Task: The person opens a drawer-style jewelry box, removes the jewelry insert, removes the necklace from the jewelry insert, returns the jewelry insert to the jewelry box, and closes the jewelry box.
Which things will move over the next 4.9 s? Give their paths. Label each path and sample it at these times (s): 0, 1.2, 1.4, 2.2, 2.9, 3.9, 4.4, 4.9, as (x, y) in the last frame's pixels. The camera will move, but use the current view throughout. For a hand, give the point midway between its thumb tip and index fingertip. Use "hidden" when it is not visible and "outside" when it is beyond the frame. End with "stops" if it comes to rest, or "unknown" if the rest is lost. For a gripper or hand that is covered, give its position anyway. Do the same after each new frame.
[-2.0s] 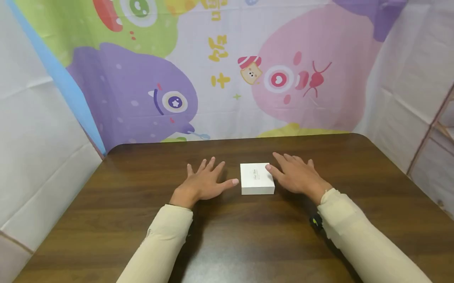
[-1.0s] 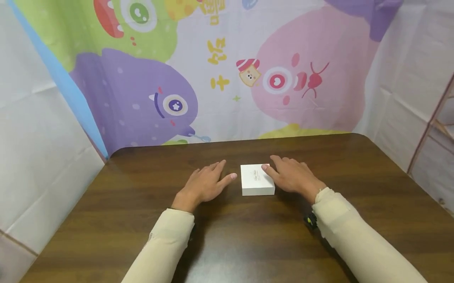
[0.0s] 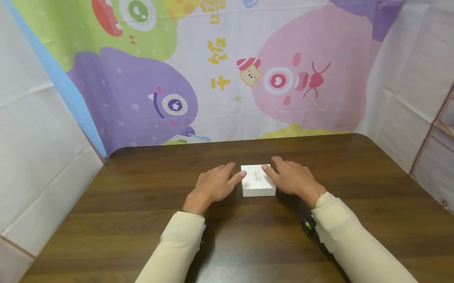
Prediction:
left hand: (237, 166) (240, 171) (240, 173) (241, 179) (245, 177) stops
right hand: (264, 162) (263, 168) (264, 169) (265, 170) (265, 171) (266, 170) (269, 172) (269, 173)

